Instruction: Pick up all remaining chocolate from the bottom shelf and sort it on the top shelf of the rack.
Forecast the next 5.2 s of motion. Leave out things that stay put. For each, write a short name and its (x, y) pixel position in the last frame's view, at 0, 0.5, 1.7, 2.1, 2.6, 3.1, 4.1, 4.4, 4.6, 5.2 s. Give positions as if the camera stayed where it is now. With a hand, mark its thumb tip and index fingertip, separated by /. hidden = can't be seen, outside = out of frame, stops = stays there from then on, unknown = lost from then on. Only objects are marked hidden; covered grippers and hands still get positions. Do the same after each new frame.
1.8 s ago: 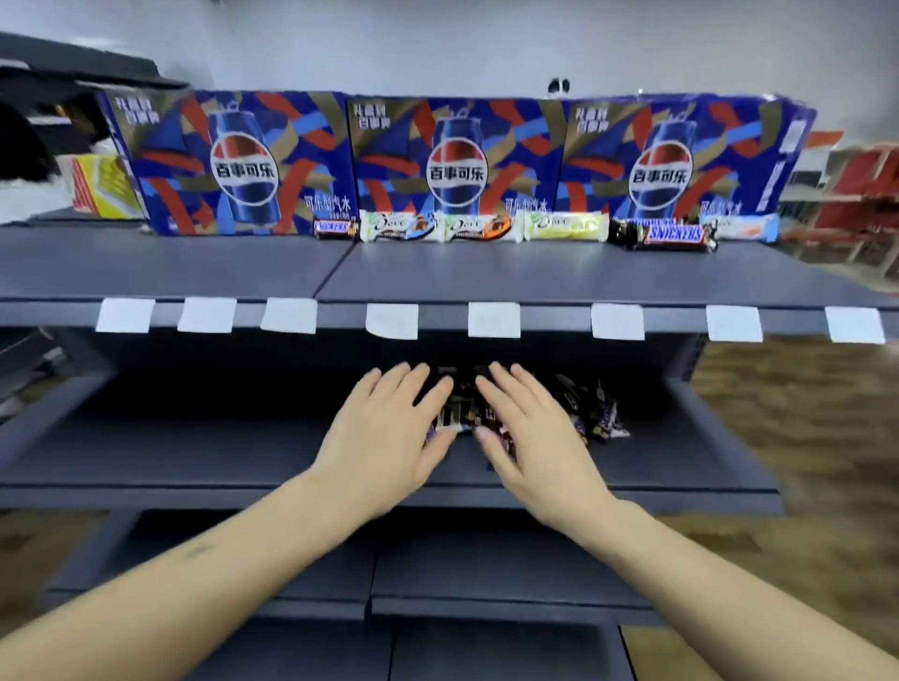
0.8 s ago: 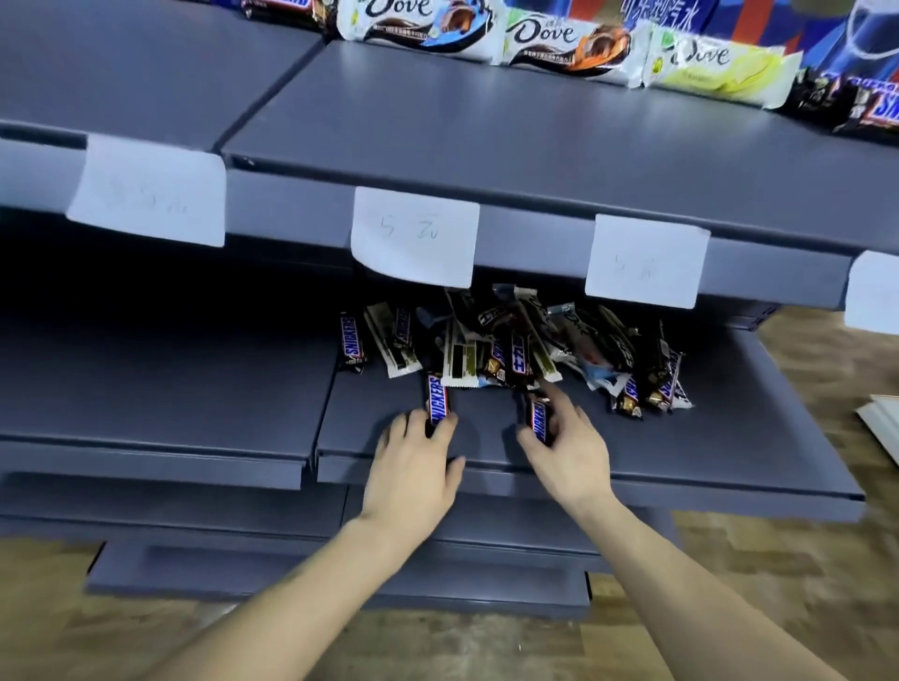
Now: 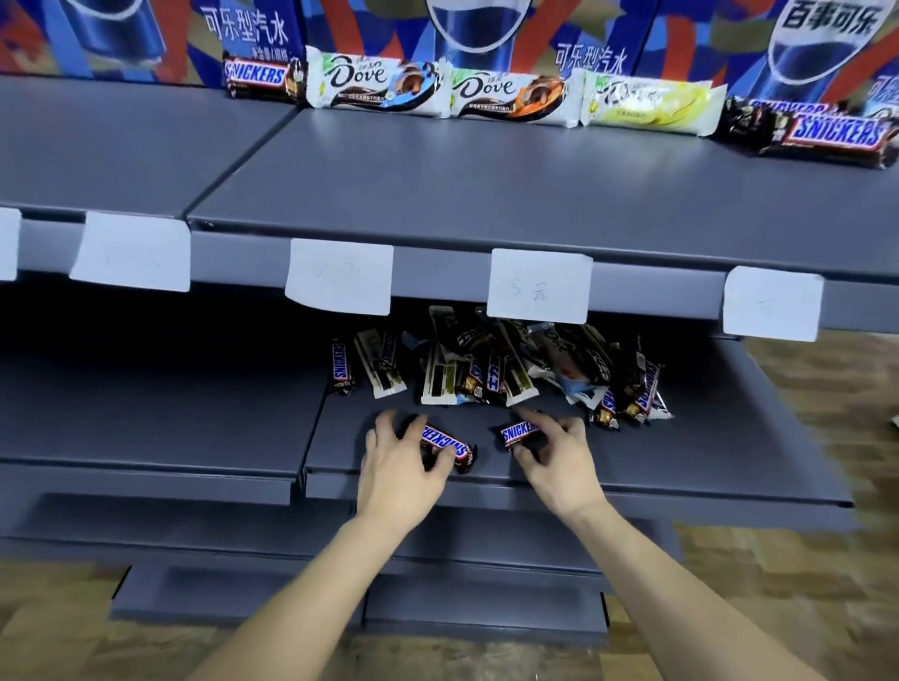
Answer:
Snickers bar: (445, 444) (453, 453) (414, 517) (272, 334) (136, 133) (127, 111) (189, 81) (177, 74) (152, 64) (157, 70)
small Snickers bar: (521, 433) (519, 434) (516, 426) (421, 204) (289, 100) (279, 98) (279, 98) (269, 94) (247, 83) (250, 85)
left hand: (448, 443)/(420, 410) (458, 464)/(426, 429) (404, 577)/(403, 498) (242, 420)/(219, 296) (86, 145)/(83, 88) (74, 105)/(80, 72) (150, 63)/(147, 34) (135, 68)/(137, 22) (97, 59)/(101, 28) (214, 330)/(239, 257)
right hand: (520, 446)/(522, 410) (526, 447)/(525, 419) (542, 478)/(534, 422) (448, 243)/(425, 164) (260, 116)/(261, 68) (256, 91)/(251, 66) (239, 94)/(250, 59) (226, 88)/(232, 38) (213, 79)/(224, 40) (279, 330)/(286, 243)

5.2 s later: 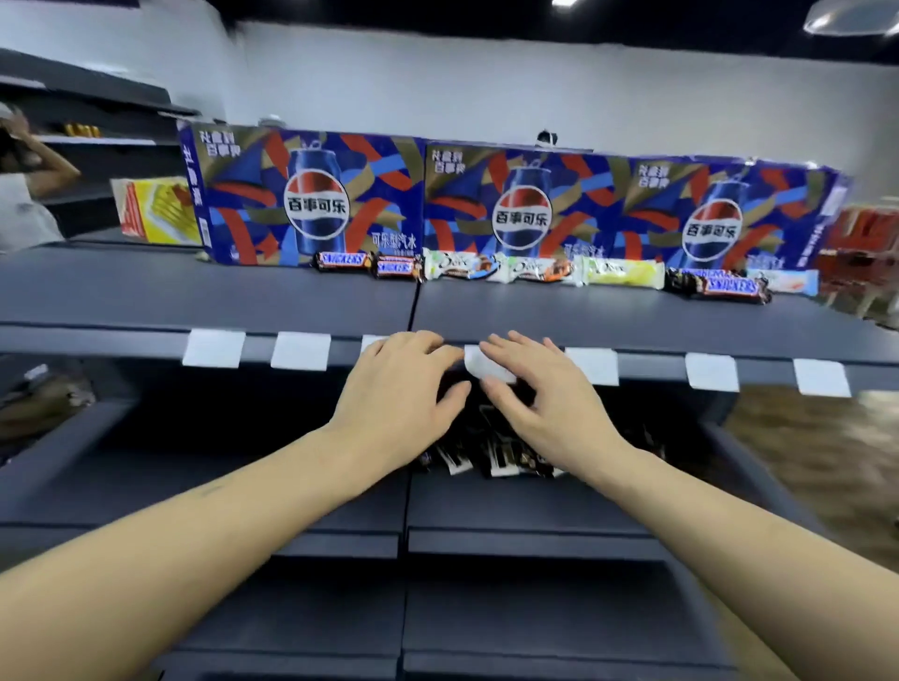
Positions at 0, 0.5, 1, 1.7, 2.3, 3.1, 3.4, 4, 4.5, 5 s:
Snickers bar: (421, 448) (421, 448) (421, 448) (416, 439) (438, 470) (477, 512) (500, 525) (500, 517) (503, 512) (519, 536)
yellow Dove bar: (501, 454) (501, 454) (501, 454) (514, 456) (506, 468) (519, 497) (536, 502) (561, 500) (565, 492) (570, 503)
left hand: (464, 379)/(461, 350) (488, 513)/(483, 475) (476, 502)/(461, 467) (474, 480)/(444, 445) (473, 503)/(461, 482) (458, 513)/(464, 487) (481, 529)/(484, 504) (490, 528)/(482, 503) (510, 508)/(500, 487) (520, 544)/(517, 521)
right hand: (487, 380)/(479, 344) (536, 519)/(533, 471) (503, 489)/(497, 453) (535, 459)/(533, 450) (518, 483)/(527, 458) (534, 516)/(539, 491) (553, 521)/(559, 495) (580, 518)/(586, 491) (583, 510)/(587, 483) (590, 520)/(590, 491)

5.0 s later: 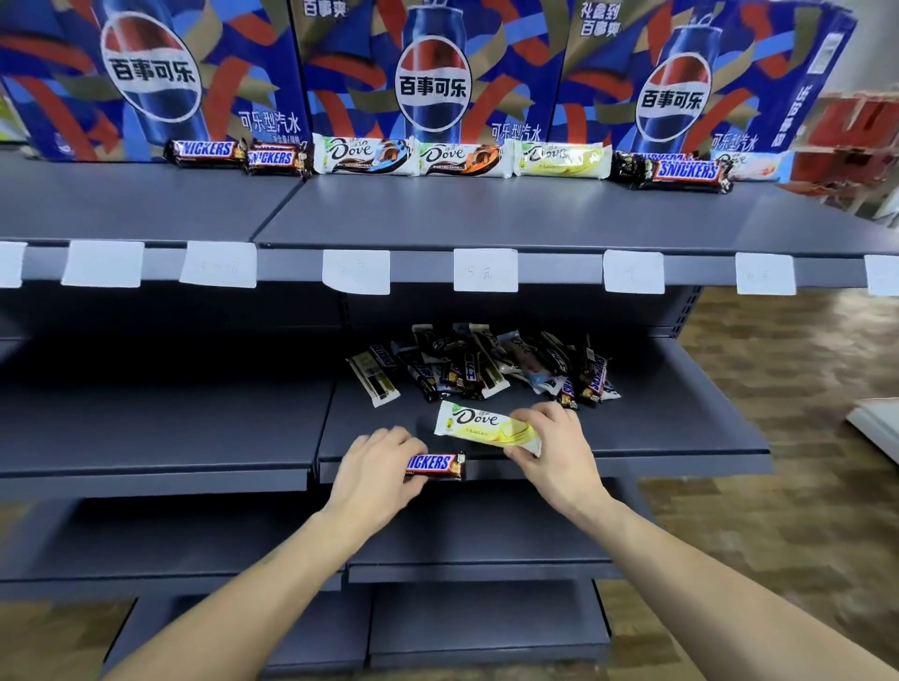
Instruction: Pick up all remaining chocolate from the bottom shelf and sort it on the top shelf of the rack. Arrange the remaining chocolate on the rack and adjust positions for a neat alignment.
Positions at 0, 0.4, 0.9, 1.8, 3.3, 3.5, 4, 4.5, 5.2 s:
Snickers bar: (428, 465) (423, 473) (390, 326) (428, 166) (369, 163) (312, 168) (195, 169) (192, 161) (195, 155)
yellow Dove bar: (487, 428) (483, 412) (476, 274) (529, 182) (560, 164) stops
left hand: (429, 473)/(429, 449) (412, 492)/(413, 446) (386, 361)/(370, 303) (424, 176)/(422, 154) (369, 171)/(364, 147) (314, 174)/(307, 149) (190, 177)/(189, 155) (157, 157)/(182, 141) (181, 154)/(187, 122)
right hand: (508, 445)/(511, 414) (515, 442)/(514, 394) (516, 309)/(514, 250) (548, 192)/(551, 157) (414, 160)/(415, 145) (373, 167)/(373, 147) (292, 168)/(291, 152) (227, 166)/(229, 143) (211, 172)/(222, 144)

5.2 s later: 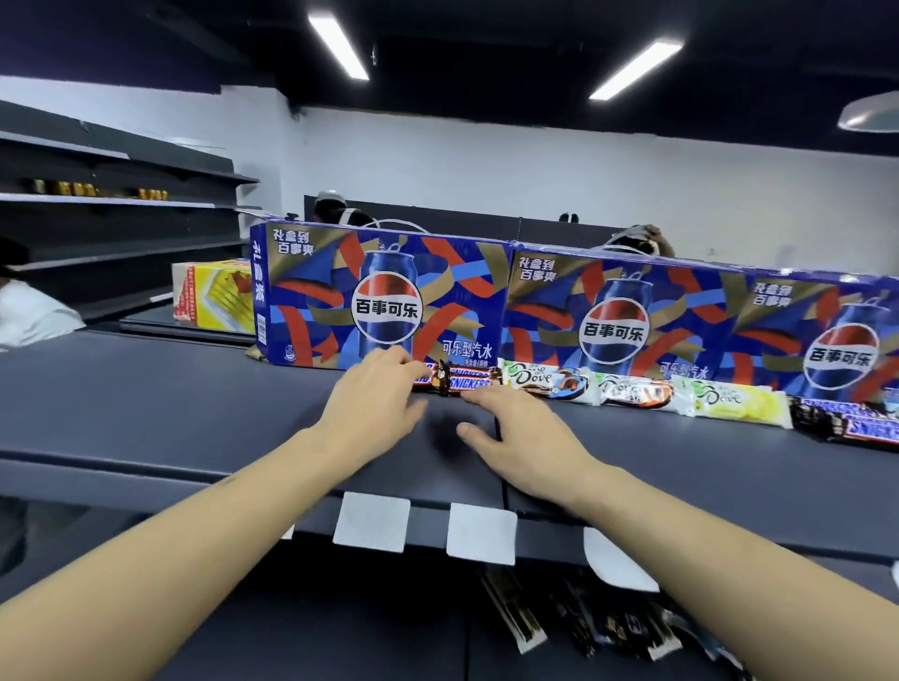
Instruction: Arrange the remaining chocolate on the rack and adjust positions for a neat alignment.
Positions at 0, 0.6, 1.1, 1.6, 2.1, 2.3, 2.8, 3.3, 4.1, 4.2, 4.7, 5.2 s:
yellow Dove bar: (514, 611) (514, 611) (514, 611) (514, 611) (515, 606) (519, 621) (540, 641) (535, 642) (542, 653) (537, 649) outside outside
small Snickers bar: hidden hidden (635, 622) (635, 622) (634, 634) (636, 647) (634, 666) (631, 665) (620, 664) (616, 662) (647, 657) (646, 673)
left hand: (425, 396)/(429, 365) outside/(577, 661) outside outside/(582, 659) (578, 655)/(548, 627) (575, 670)/(547, 656) outside/(552, 663) outside/(541, 649) (561, 680)/(549, 646) (545, 675)/(548, 650) outside/(526, 618) outside/(524, 660)
right hand: (460, 422)/(461, 389) outside/(637, 670) outside outside/(636, 657) (626, 655)/(631, 624) (622, 668)/(637, 647) (614, 674)/(622, 641) (660, 667)/(631, 644) (623, 668)/(627, 653) (620, 670)/(618, 647) (647, 663)/(649, 620) (635, 675)/(642, 628)

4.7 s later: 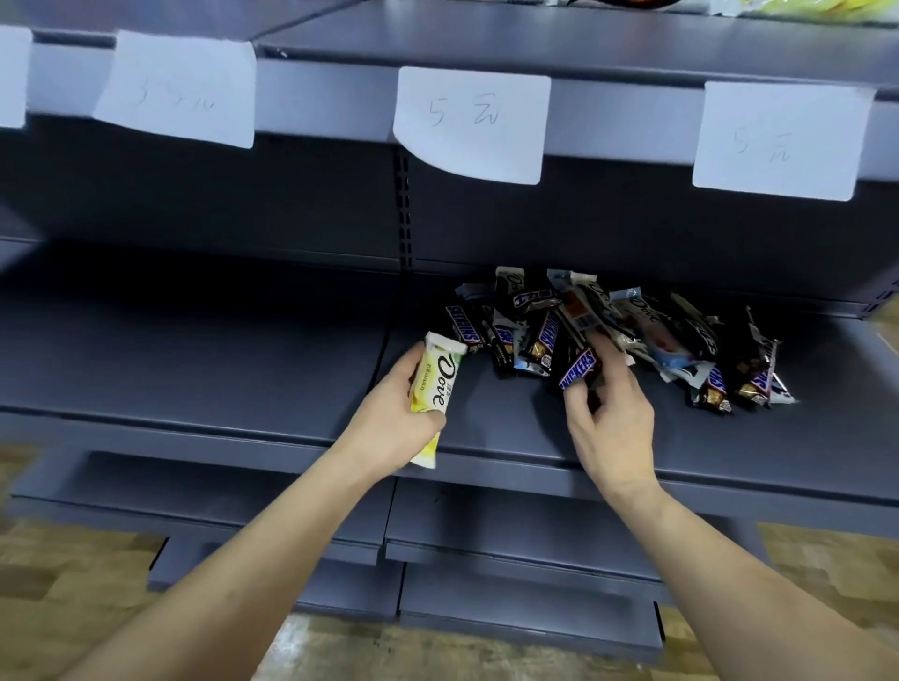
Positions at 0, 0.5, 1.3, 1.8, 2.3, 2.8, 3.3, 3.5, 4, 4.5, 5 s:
yellow Dove bar: (435, 399) (429, 411) (452, 434) (503, 536) outside hidden outside outside outside outside outside
small Snickers bar: (577, 369) (573, 385) (575, 421) (598, 467) outside hidden outside outside outside outside outside
left hand: (437, 412)/(433, 333) (449, 416)/(423, 372) (426, 441)/(426, 404) (473, 565)/(467, 513) outside unknown
right hand: (577, 376)/(590, 333) (561, 388)/(580, 343) (569, 438)/(584, 413) (593, 489)/(596, 447) outside unknown

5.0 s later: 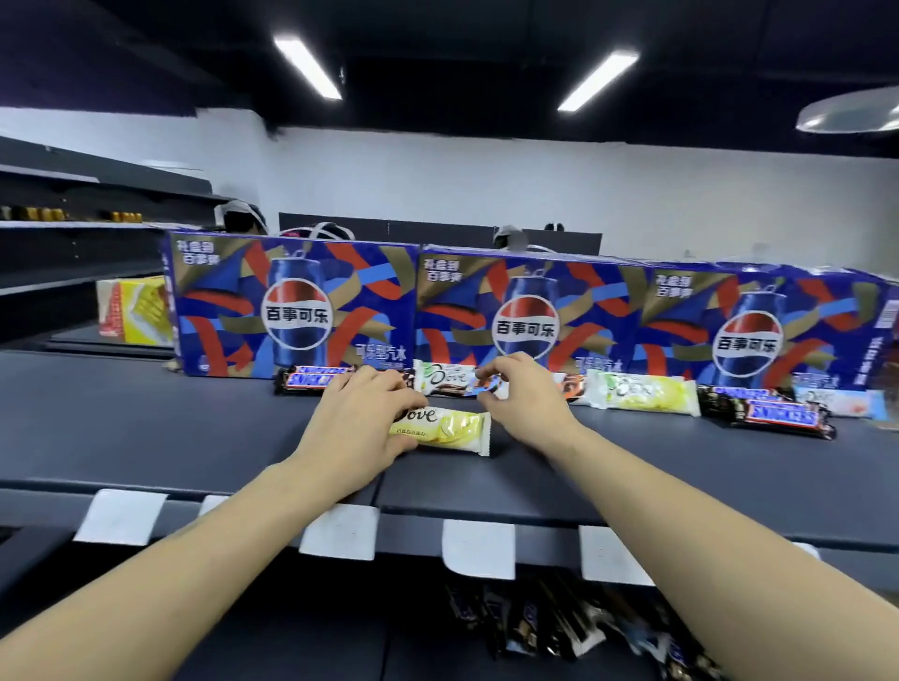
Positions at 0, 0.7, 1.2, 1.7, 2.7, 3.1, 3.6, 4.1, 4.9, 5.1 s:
yellow Dove bar: (438, 428) (622, 421) (648, 396) stops
white and orange Dove bar: (565, 603) (565, 603) (565, 603) (565, 603) (565, 603) (565, 603) (572, 609) (571, 618) outside outside
blue and pink Dove bar: (617, 605) (617, 605) (617, 605) (617, 605) (617, 605) (617, 605) (617, 605) (641, 640) outside outside
left hand: (425, 434)/(432, 394) (622, 431)/(621, 403) (629, 401)/(632, 394) (653, 409)/(638, 376) outside outside (581, 672)/(594, 611) outside/(577, 650) outside outside
right hand: (483, 393)/(478, 378) (718, 425)/(676, 386) (719, 397)/(686, 363) (700, 412)/(672, 384) outside/(773, 675) outside/(662, 668) (628, 660)/(620, 609) outside/(658, 649) outside outside

